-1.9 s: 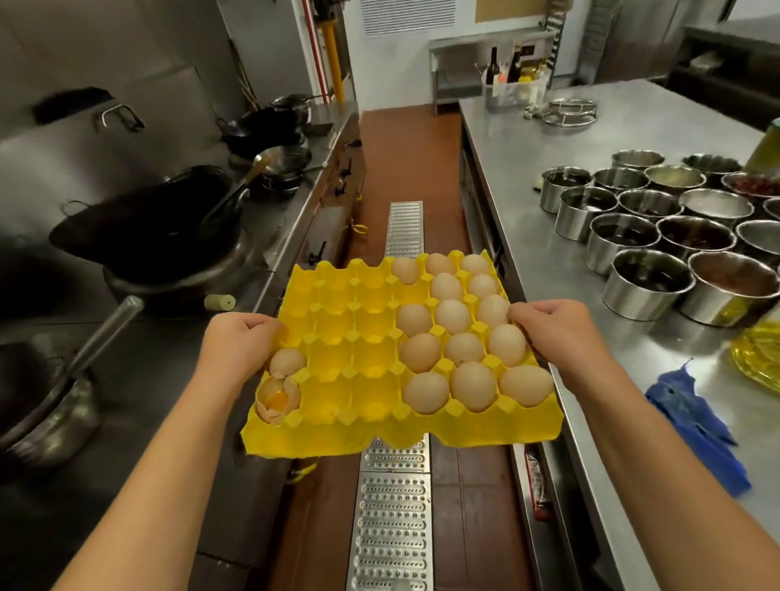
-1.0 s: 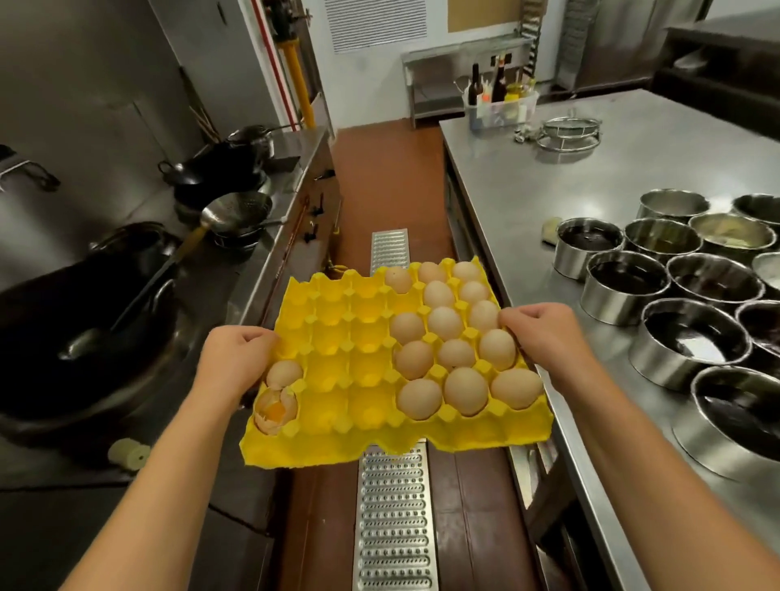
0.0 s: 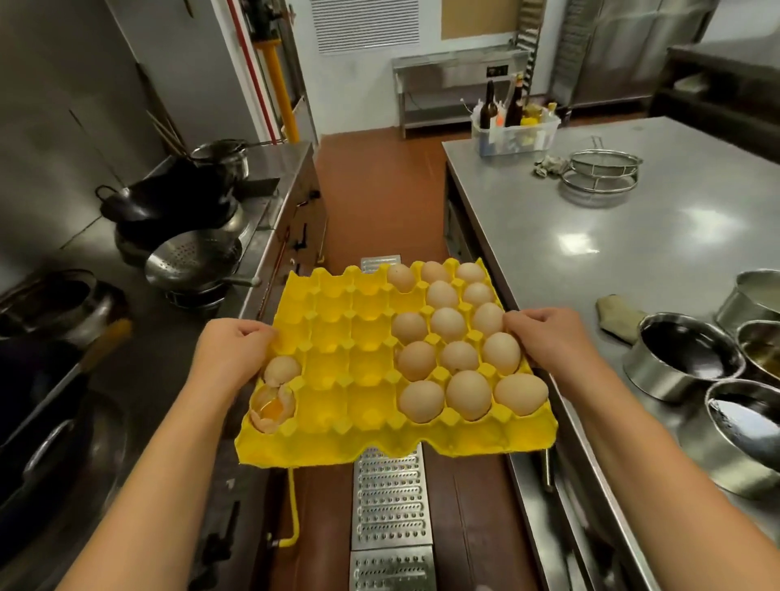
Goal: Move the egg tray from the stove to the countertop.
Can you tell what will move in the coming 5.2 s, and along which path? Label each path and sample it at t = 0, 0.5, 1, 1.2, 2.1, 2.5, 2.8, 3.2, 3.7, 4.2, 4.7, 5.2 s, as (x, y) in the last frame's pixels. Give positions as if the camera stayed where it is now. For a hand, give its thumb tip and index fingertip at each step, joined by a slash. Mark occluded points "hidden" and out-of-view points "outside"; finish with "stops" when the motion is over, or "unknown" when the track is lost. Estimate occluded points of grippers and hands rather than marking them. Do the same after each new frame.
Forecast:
yellow egg tray with eggs: (391, 355) (395, 255) (361, 214) (361, 200) (378, 146) (369, 133) (376, 121) (377, 105) (371, 101) (381, 97) (380, 85) (383, 81)
left hand: (273, 327)/(284, 329) (300, 245)/(309, 243) (288, 202)/(297, 204) (293, 187)/(299, 190) (324, 141)/(330, 141) (324, 129)/(328, 129) (333, 118)/(337, 116) (336, 103)/(341, 101) (334, 99)/(338, 97) (348, 94)/(350, 96) (348, 82)/(351, 80) (355, 76)/(356, 77)
right hand: (500, 314)/(496, 338) (469, 218)/(469, 234) (423, 188)/(423, 202) (421, 177)/(423, 190) (421, 129)/(420, 136) (410, 119)/(410, 122) (413, 111)/(412, 111) (412, 96)/(414, 96) (403, 89)/(402, 94) (410, 88)/(411, 89) (407, 77)/(405, 79) (409, 71)/(408, 75)

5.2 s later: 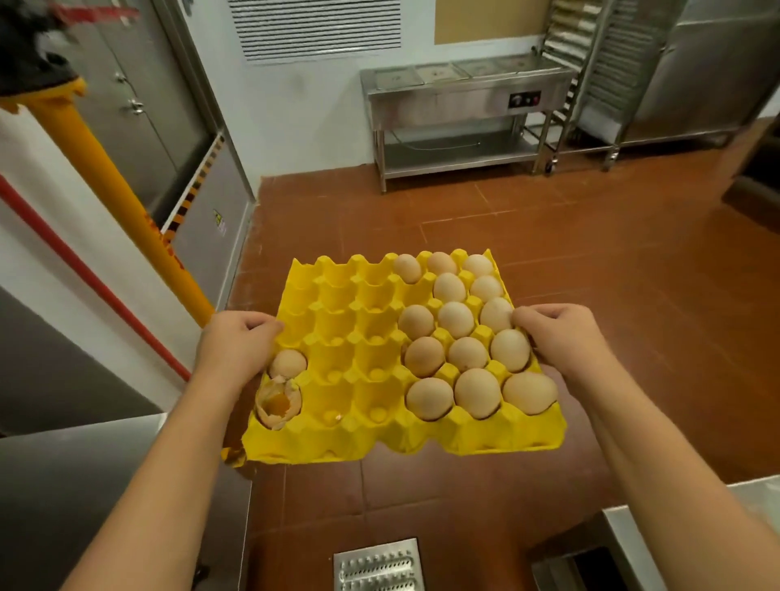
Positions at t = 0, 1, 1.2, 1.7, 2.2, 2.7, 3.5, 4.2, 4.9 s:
yellow egg tray with eggs: (400, 349) (486, 193) (520, 173) (628, 148) (684, 120) (759, 100) outside outside outside
left hand: (280, 318)/(286, 324) (412, 170)/(420, 172) (455, 150)/(461, 153) (572, 116)/(575, 120) (631, 91)/(635, 94) (711, 74)/(715, 76) outside outside outside
right hand: (513, 316)/(506, 328) (562, 183)/(558, 190) (598, 169)/(591, 175) (711, 150)/(702, 155) (766, 121)/(754, 124) outside outside outside outside

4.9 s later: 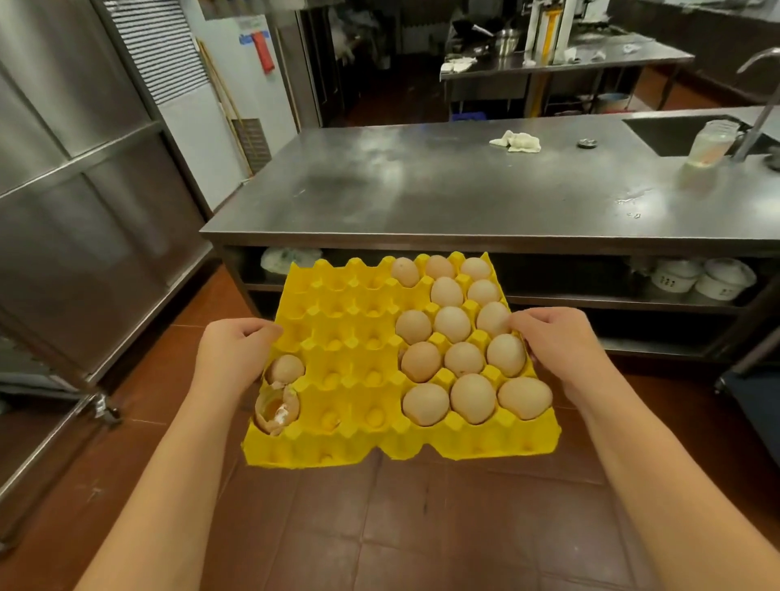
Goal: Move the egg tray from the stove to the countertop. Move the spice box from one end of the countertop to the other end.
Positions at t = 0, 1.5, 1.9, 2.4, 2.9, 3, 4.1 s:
yellow egg tray with eggs: (396, 353) (400, 166) (409, 174) (411, 186) (408, 194) (408, 195) (414, 174)
left hand: (276, 321)/(286, 322) (352, 164)/(357, 164) (364, 176)/(366, 178) (372, 191)/(375, 194) (369, 200)/(371, 202) (369, 201)/(371, 203) (381, 152)/(379, 156)
right hand: (508, 315)/(502, 336) (451, 171)/(447, 174) (450, 179)/(448, 183) (450, 191)/(442, 183) (444, 197)/(438, 188) (445, 199)/(438, 189) (449, 156)/(443, 157)

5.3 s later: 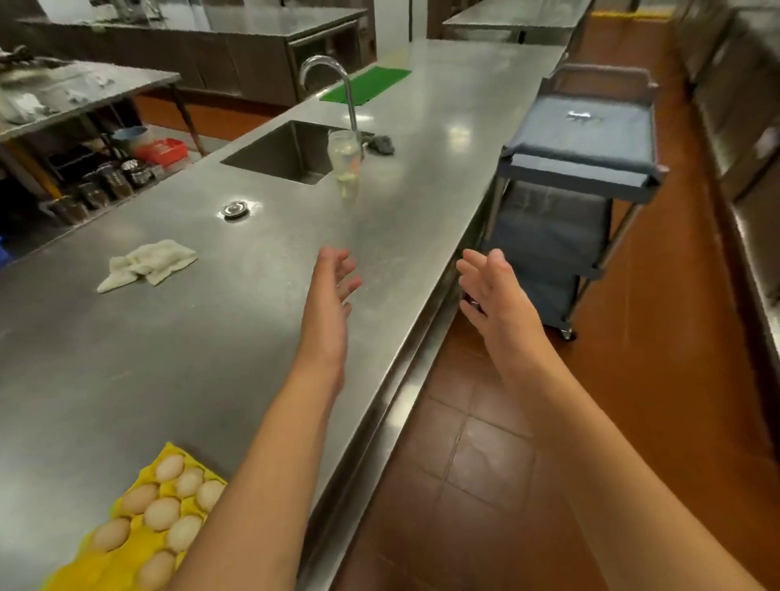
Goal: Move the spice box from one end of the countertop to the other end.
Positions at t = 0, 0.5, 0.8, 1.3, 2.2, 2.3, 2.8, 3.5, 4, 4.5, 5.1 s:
left hand: (325, 247)/(356, 246) (544, 176)/(551, 181) (729, 157)/(730, 174) outside outside outside outside outside outside unknown
right hand: (487, 252)/(461, 248) (754, 207)/(703, 211) outside outside outside outside outside unknown

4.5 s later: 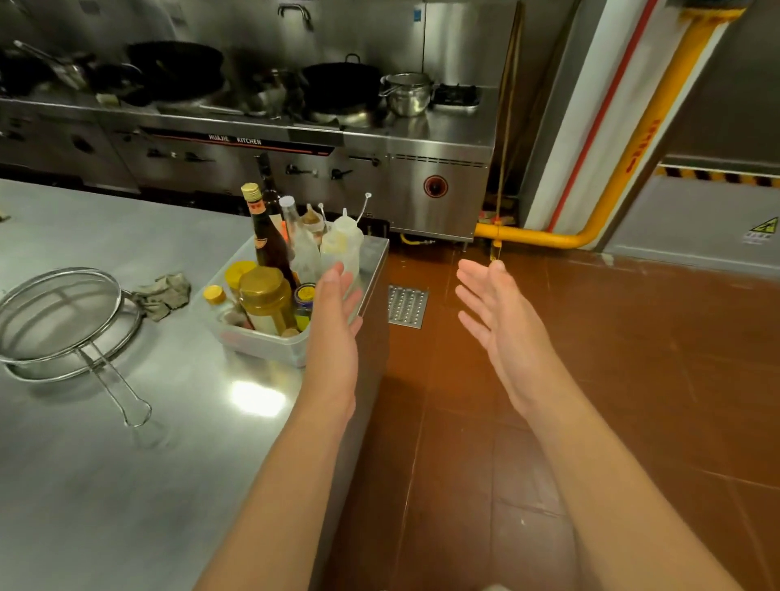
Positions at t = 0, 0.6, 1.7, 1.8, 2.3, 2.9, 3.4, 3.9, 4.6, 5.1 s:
clear plastic spice box with bottles and jars: (290, 305) (290, 305) (290, 305) (290, 305) (290, 305) (296, 293) (296, 297) (297, 330) (308, 402) (363, 494)
left hand: (330, 273)/(341, 258) (297, 218)/(298, 222) (223, 223)/(228, 217) (228, 236)/(232, 231) (237, 312)/(223, 321) (229, 322)/(233, 327) (229, 327)/(238, 331) (238, 385)/(251, 387) (340, 494)/(356, 482) outside
right hand: (491, 264)/(459, 256) (409, 178)/(390, 190) (313, 166)/(308, 170) (312, 173)/(308, 178) (312, 211)/(309, 217) (316, 223)/(317, 224) (315, 226)/(317, 228) (298, 249)/(302, 252) (239, 308)/(256, 314) (241, 411)/(262, 414)

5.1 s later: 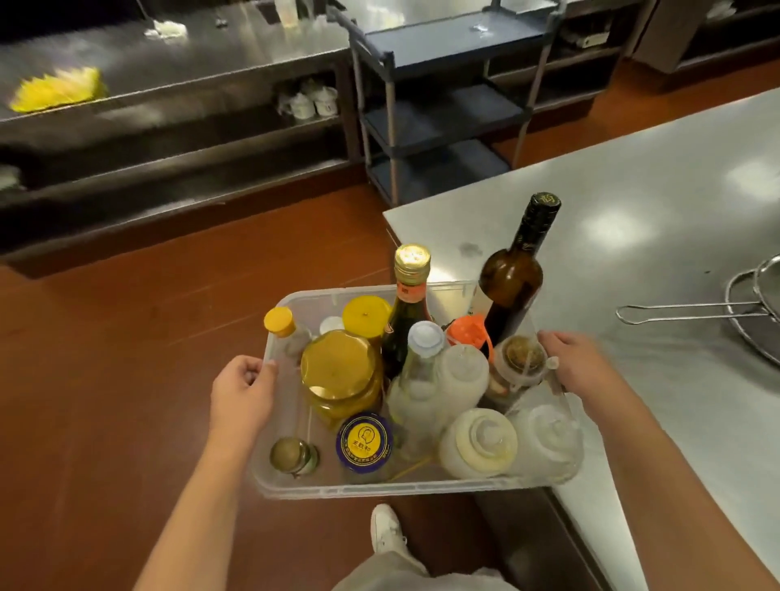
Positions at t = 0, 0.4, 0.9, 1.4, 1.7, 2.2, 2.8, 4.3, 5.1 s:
clear plastic spice box with bottles and jars: (413, 391) (324, 354) (259, 290) (180, 248) (164, 217) (139, 177) (99, 144) (86, 69) (113, 40)
left hand: (271, 356)/(271, 373) (172, 356)/(174, 371) (108, 326)/(115, 341) (39, 281)/(45, 294) (29, 241)/(34, 257) (13, 201)/(21, 212) outside (9, 71)/(12, 76) (62, 43)/(59, 44)
right hand: (540, 328)/(531, 353) (431, 273)/(427, 298) (335, 205)/(332, 220) (243, 172)/(243, 190) (220, 147)/(221, 166) (181, 113)/(185, 126) (143, 88)/(149, 100) (121, 32)/(125, 46) (152, 17)/(150, 24)

